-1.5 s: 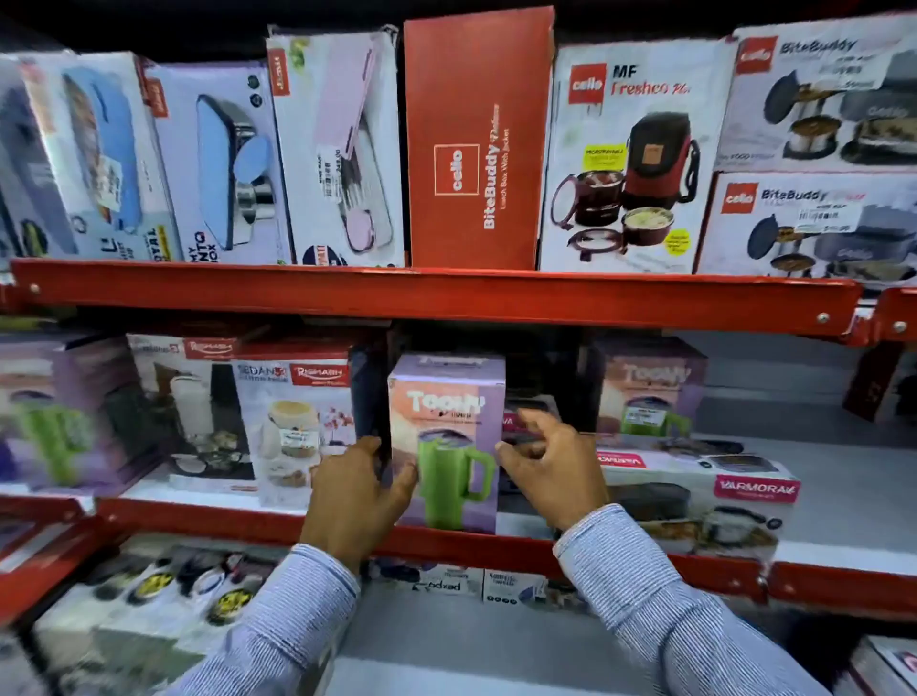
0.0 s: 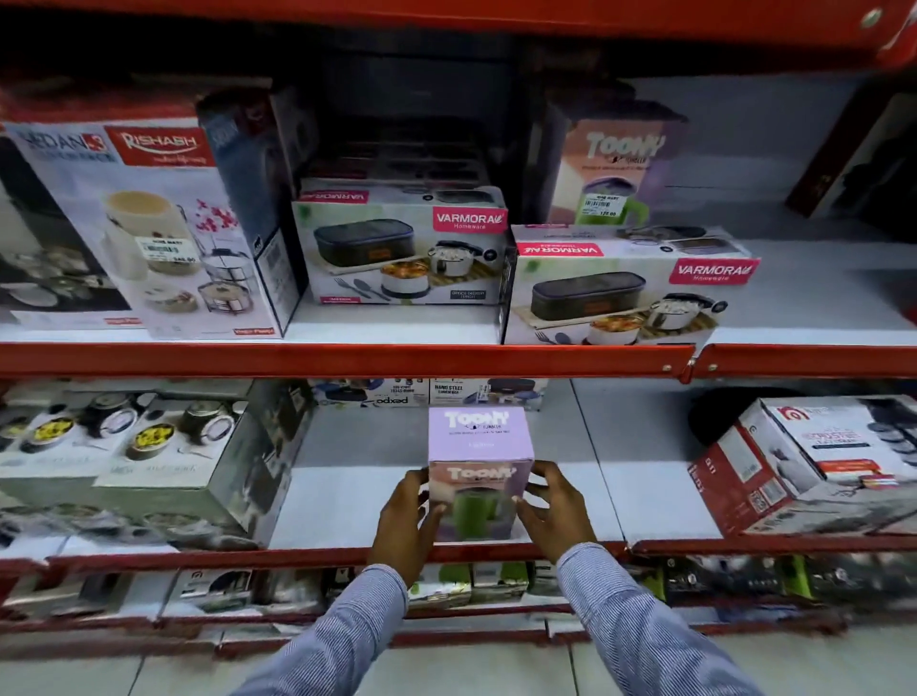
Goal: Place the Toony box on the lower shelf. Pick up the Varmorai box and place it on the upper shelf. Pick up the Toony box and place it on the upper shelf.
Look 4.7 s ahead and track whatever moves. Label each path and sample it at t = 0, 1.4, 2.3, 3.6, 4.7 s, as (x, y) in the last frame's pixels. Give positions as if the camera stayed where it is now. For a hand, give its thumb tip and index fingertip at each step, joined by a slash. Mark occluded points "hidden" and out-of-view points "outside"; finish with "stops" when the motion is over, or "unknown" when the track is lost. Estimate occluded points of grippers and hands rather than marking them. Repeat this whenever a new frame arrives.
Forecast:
purple Toony mug box: (477, 476) (484, 453) (484, 453) (544, 447) (635, 248)
white Varmora lunch box carton: (625, 287) (539, 254) (397, 279) (405, 279) (405, 279)
left hand: (443, 502)/(433, 476) (444, 274)/(405, 226) (312, 298)/(266, 260) (500, 501)/(474, 436) (605, 252)/(589, 245)
right hand: (512, 498)/(519, 464) (641, 277)/(662, 247) (500, 309)/(514, 273) (589, 482)/(594, 439) (677, 251)/(679, 219)

